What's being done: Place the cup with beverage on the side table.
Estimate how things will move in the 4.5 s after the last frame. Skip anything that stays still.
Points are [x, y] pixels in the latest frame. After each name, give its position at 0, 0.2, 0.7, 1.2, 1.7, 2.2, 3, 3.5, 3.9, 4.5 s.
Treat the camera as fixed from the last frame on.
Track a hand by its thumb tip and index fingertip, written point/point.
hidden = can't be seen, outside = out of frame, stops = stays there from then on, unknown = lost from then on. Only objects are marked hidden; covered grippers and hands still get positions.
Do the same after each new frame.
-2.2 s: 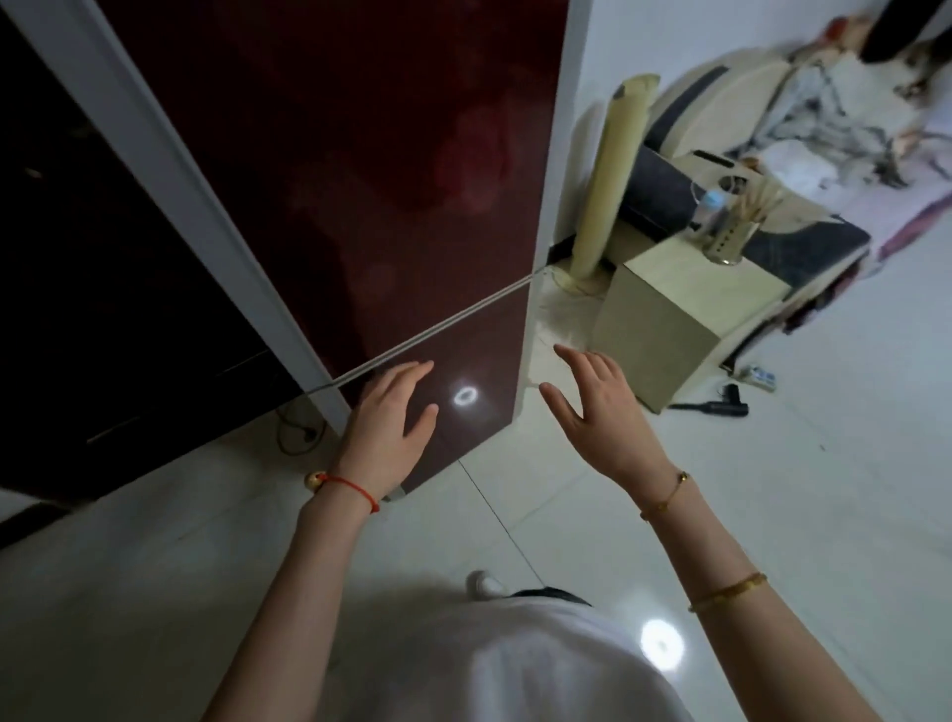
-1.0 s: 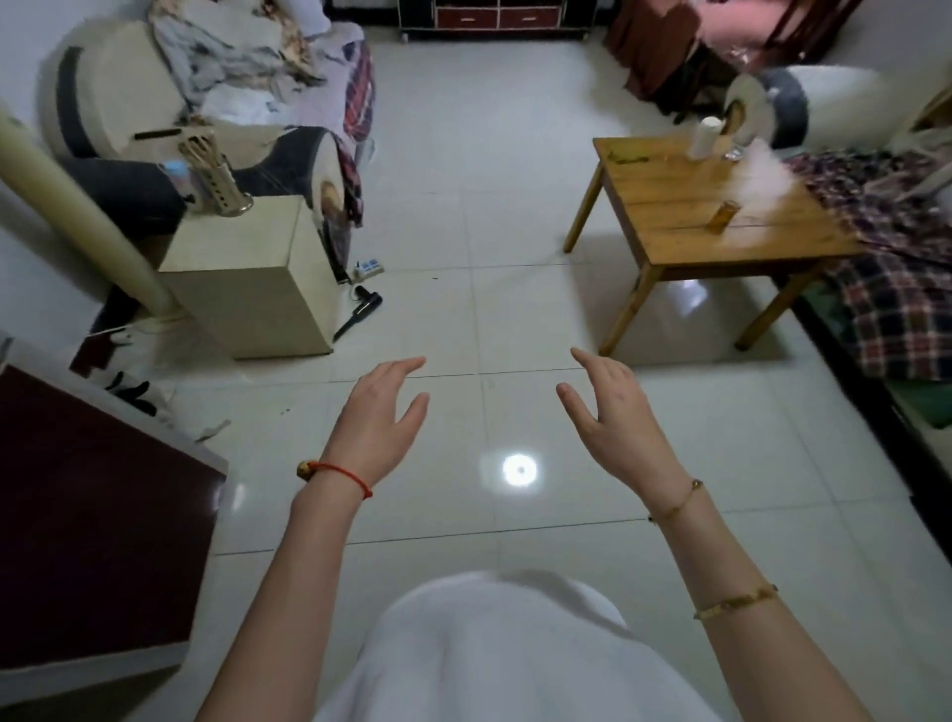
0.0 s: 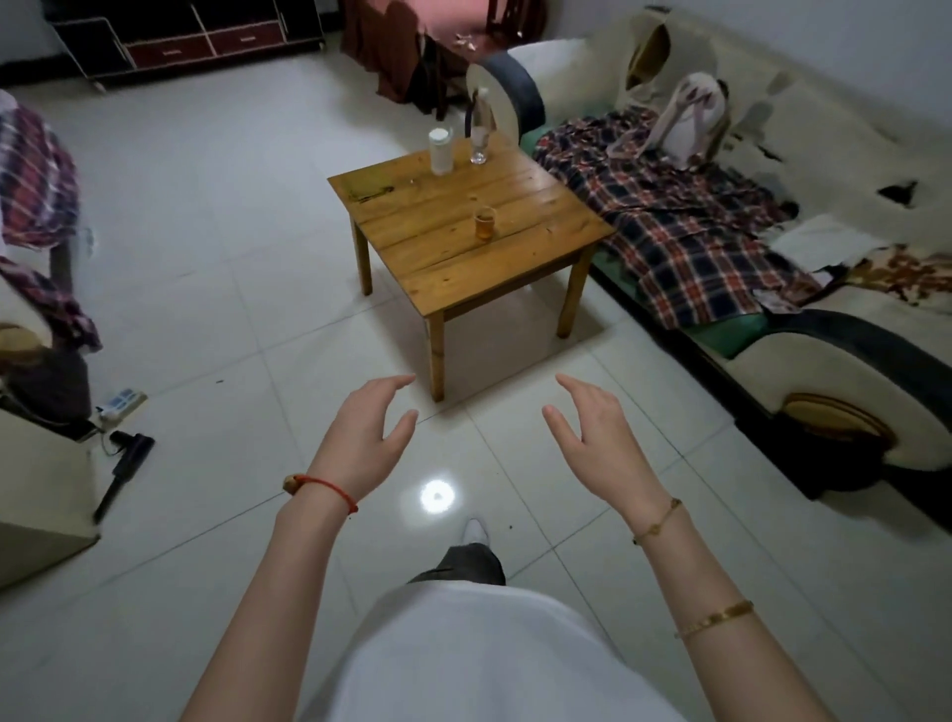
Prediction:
small clear cup of amber tea: [485, 223] [485, 223] [485, 223] [485, 223] [485, 223] [485, 223] [485, 226] [487, 209] [493, 180] [471, 182]
left hand: [413, 410]/[412, 374] [443, 316]/[439, 286] [499, 207]/[493, 187] [541, 151]/[528, 135] [501, 155]/[485, 141] [481, 173]/[461, 164] [498, 221]/[476, 214] [502, 200]/[479, 193] [514, 166]/[485, 160] [497, 171]/[463, 161]
right hand: [548, 408]/[559, 375] [557, 309]/[568, 284] [585, 199]/[589, 186] [598, 137]/[593, 130] [546, 136]/[541, 133] [522, 157]/[515, 165] [500, 222]/[493, 229] [502, 208]/[495, 217] [510, 179]/[502, 191] [489, 176]/[486, 189]

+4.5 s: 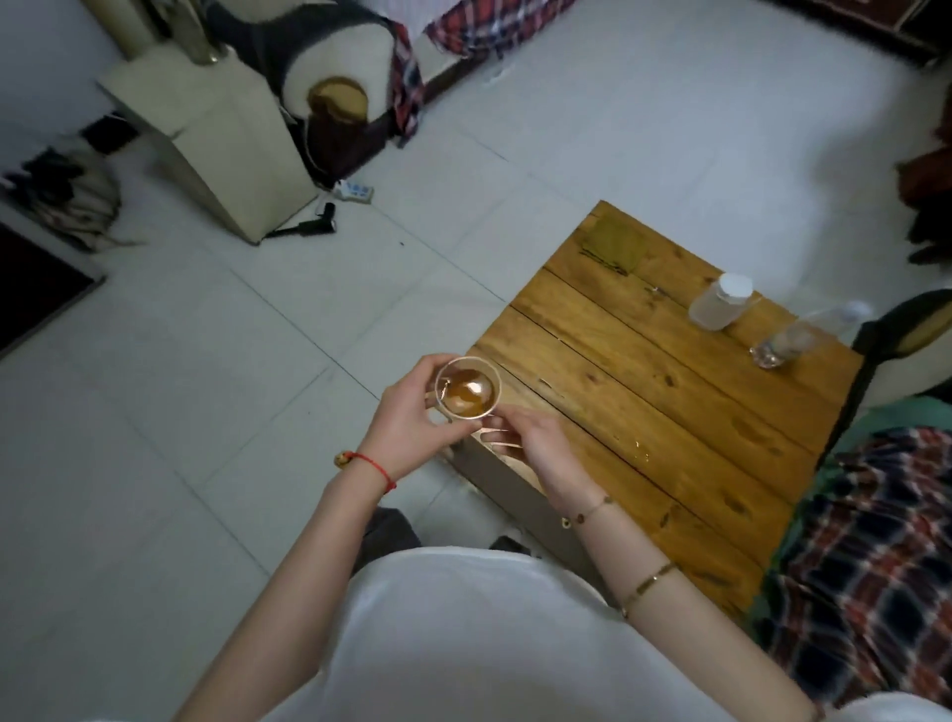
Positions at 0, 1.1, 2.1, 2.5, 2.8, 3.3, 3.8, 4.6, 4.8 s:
small clear cup of amber tea: [467, 390] outside outside outside outside outside outside [144, 60] [149, 70]
left hand: [481, 425]/[464, 363] outside outside outside outside outside outside [129, 54]/[142, 39] [136, 67]/[150, 52]
right hand: [505, 411]/[478, 417] [56, 284]/[35, 297] outside outside outside outside outside [153, 70]/[157, 78] [156, 80]/[154, 81]

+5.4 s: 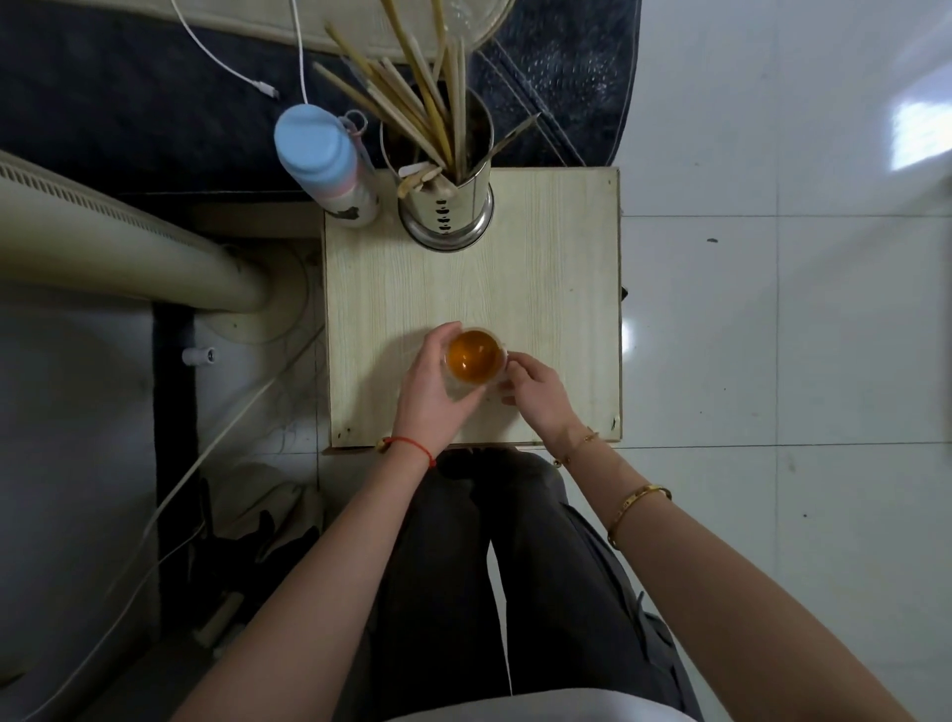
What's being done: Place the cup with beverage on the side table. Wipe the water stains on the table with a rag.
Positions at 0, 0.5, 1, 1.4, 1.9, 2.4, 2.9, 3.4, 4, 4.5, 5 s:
left hand: [492, 387]/[459, 324] [419, 377]/[396, 307] [516, 405]/[518, 288] outside unknown
right hand: [513, 365]/[494, 359] [540, 358]/[547, 323] [775, 472]/[782, 379] outside outside outside unknown

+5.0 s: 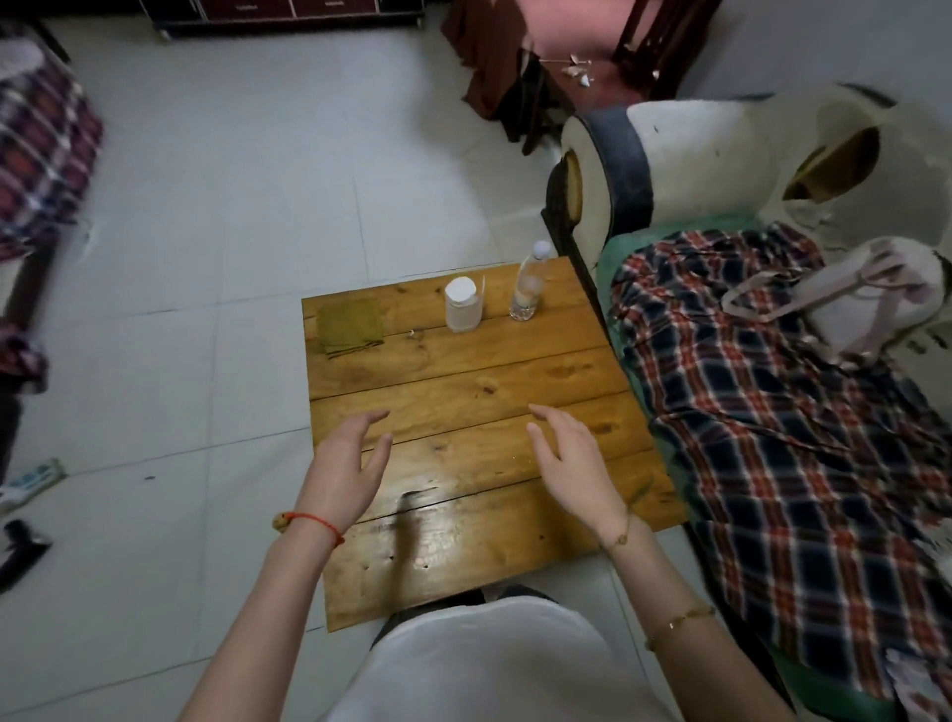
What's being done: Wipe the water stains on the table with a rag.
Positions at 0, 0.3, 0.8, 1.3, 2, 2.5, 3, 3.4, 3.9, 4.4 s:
olive-green folded rag: [350, 325] [350, 325] [350, 325] [348, 326] [367, 338] [440, 375] [589, 401] [599, 434] [586, 470] [569, 497]
left hand: [389, 434]/[387, 412] [368, 408]/[366, 390] [325, 350]/[323, 348] [327, 345]/[317, 347] [349, 353]/[345, 358] [391, 407]/[382, 385] [454, 466]/[441, 438] [481, 499]/[468, 469] stops
right hand: [531, 425]/[531, 405] [488, 381]/[486, 374] [408, 314]/[409, 319] [379, 329]/[384, 340] [383, 332]/[384, 329] [453, 365]/[443, 366] [595, 410]/[599, 407] [616, 432]/[618, 419] [591, 479]/[579, 457] [553, 526]/[550, 496]

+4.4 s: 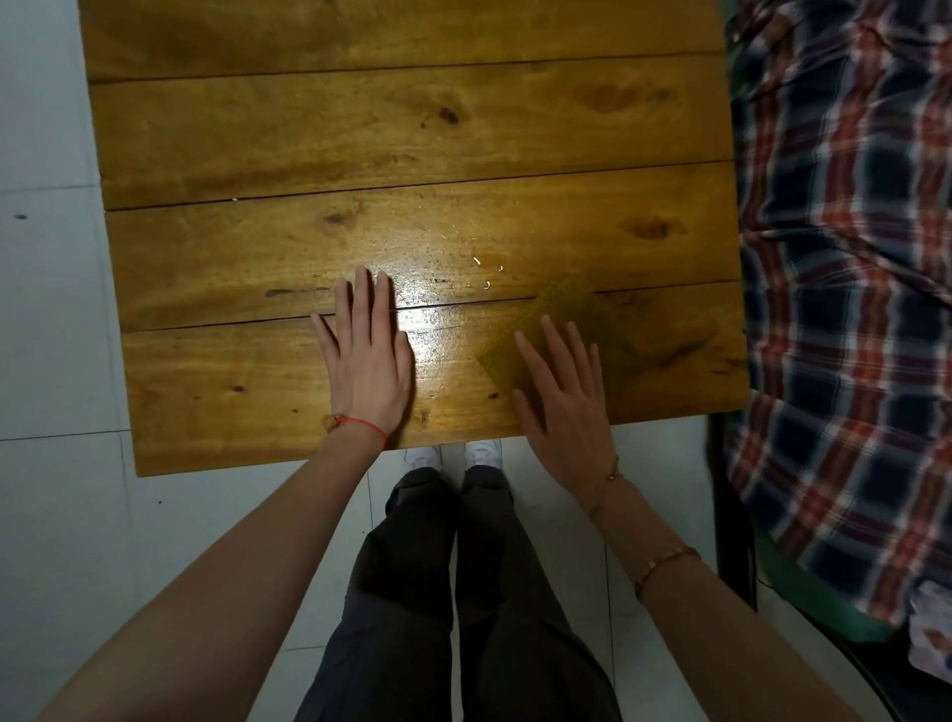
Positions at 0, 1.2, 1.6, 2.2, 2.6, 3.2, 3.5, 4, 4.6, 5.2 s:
olive-green folded rag: [558, 342] [477, 258] [523, 220] [519, 174] [463, 182] [441, 171] [517, 183] [510, 258] [485, 211] [439, 171]
left hand: [396, 332]/[377, 276] [353, 251]/[336, 199] [337, 241]/[317, 186] [335, 243]/[318, 186] stops
right hand: [516, 388]/[524, 338] [436, 281]/[475, 223] [477, 209]/[522, 163] [478, 172]/[523, 126] [424, 209]/[452, 150] [399, 208]/[419, 149] [476, 190]/[521, 146] [469, 274]/[498, 217] [438, 242]/[462, 182] [401, 214]/[415, 153]

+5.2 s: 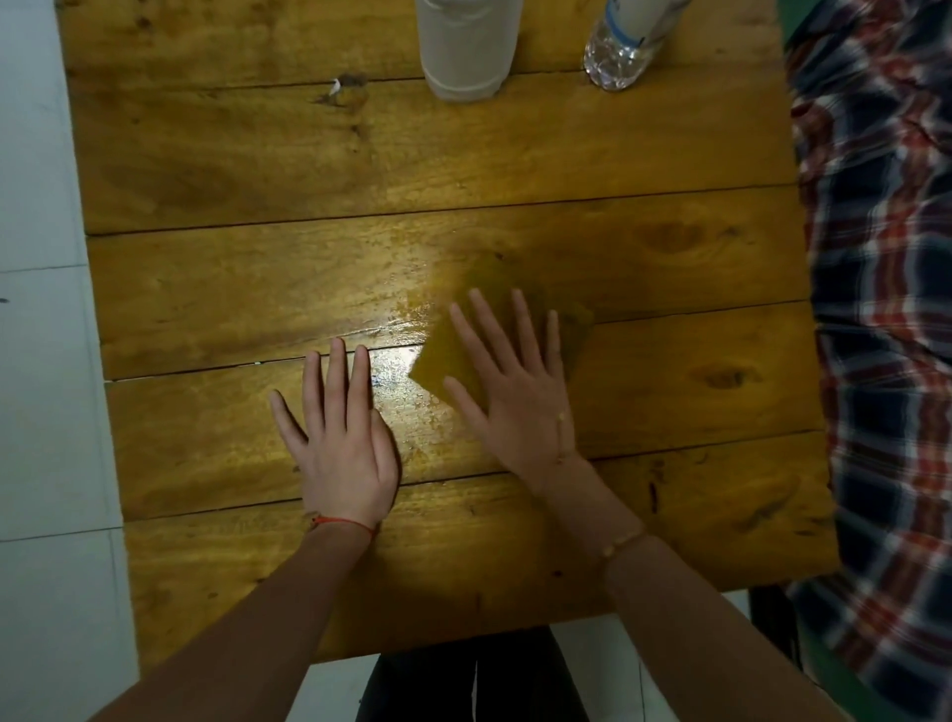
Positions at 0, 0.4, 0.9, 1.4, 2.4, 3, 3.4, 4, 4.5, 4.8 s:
olive-green folded rag: [498, 342] [524, 258] [590, 326] [488, 435] [452, 486] [478, 291] [610, 306] [460, 355] [516, 427] [492, 520]
left hand: [370, 414]/[353, 349] [370, 413]/[353, 349] [372, 413]/[356, 349] [374, 433]/[357, 372] [354, 505]/[328, 448] [329, 384]/[303, 326] [338, 387]/[311, 324] [336, 384]/[314, 325] [344, 424]/[318, 368] [387, 554]/[379, 497]
right hand: [450, 377]/[464, 308] [464, 260]/[503, 202] [527, 333]/[565, 274] [435, 479]/[454, 410] [395, 533]/[399, 464] [424, 326]/[439, 257] [549, 307]/[595, 257] [408, 390]/[434, 321] [463, 435]/[507, 381] [438, 551]/[464, 481]

